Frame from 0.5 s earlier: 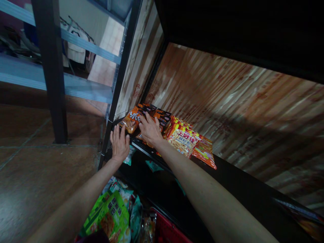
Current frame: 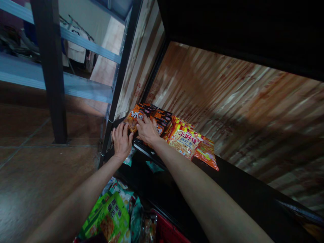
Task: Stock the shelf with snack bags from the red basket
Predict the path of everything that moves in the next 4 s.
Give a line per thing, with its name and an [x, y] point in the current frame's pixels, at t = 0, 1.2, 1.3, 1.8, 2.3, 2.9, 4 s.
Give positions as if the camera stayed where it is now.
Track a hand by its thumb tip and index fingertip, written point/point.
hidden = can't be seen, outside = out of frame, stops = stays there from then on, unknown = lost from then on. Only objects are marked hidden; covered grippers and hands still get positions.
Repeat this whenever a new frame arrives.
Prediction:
left hand: [131, 133]/[128, 125] [132, 133]/[131, 122] [131, 133]/[131, 122] [131, 133]/[131, 122] [128, 134]/[128, 125] [172, 190]/[182, 189] unknown
right hand: [138, 125]/[137, 119] [134, 120]/[135, 111] [134, 118]/[136, 110] [137, 117]/[137, 111] [136, 120]/[135, 112] [199, 204]/[190, 185] outside

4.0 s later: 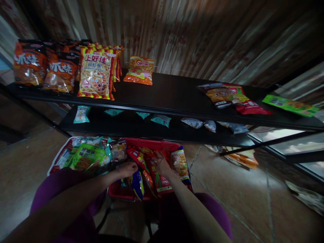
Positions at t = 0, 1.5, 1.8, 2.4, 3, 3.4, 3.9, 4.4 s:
orange Orion snack bag: [148, 180] [148, 180] [148, 180] [150, 185] [148, 186] [151, 175] [152, 160] [140, 168]
blue and yellow snack bag: [137, 184] [132, 187] [130, 187] [130, 191] [132, 189] [132, 188] [134, 192] [134, 192]
right hand: [155, 163]/[150, 160] [152, 171]/[145, 165] [152, 176]/[147, 168] [151, 182]/[149, 178] [149, 176]/[147, 178] [160, 160]/[161, 162] [164, 150]/[165, 148] [149, 161]/[148, 161]

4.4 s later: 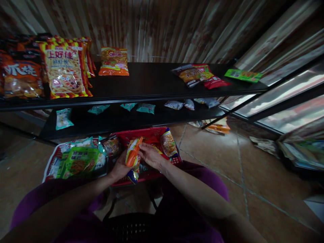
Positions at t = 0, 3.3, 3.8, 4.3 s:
orange Orion snack bag: [133, 153] [120, 149] hidden hidden
red and yellow snack bag: hidden [135, 160] [136, 160] [142, 146]
left hand: [136, 163]/[133, 149] [121, 154]/[121, 151] unknown
right hand: [139, 145]/[139, 145] [142, 165]/[137, 163] [145, 163]/[140, 163] [155, 140]/[150, 138]

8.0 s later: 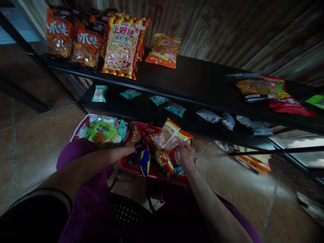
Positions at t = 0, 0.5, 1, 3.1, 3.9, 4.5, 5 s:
orange Orion snack bag: [173, 136] [176, 134] [173, 134] [175, 130] [162, 133] [163, 122] [168, 131]
blue and yellow snack bag: hidden hidden [123, 145] [156, 155] stops
right hand: [179, 140]/[176, 141] [185, 138]/[182, 141] [177, 138]/[174, 143] [189, 131]/[183, 134] unknown

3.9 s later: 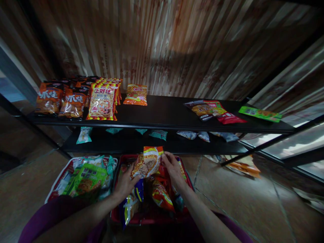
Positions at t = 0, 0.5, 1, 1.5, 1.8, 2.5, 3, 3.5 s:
orange Orion snack bag: [148, 163] [146, 152] [153, 159] [152, 162] [151, 162] [153, 162] [151, 162] [150, 161]
left hand: [139, 175]/[137, 162] [135, 166]/[134, 152] [139, 179]/[145, 167] [131, 160]/[134, 163] [134, 165]/[137, 168] [135, 170]/[139, 173] [131, 168]/[134, 170] [130, 166]/[133, 168]

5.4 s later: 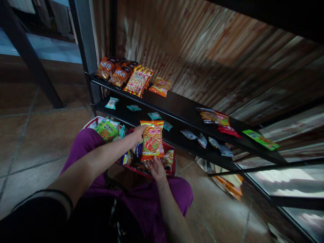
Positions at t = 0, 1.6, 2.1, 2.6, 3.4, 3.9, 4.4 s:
right hand: [154, 157]/[156, 155] [149, 156]/[150, 155] [148, 157]/[150, 156] [150, 155]/[151, 152] [159, 153]/[160, 148] [155, 154]/[156, 151] [157, 154]/[158, 151]

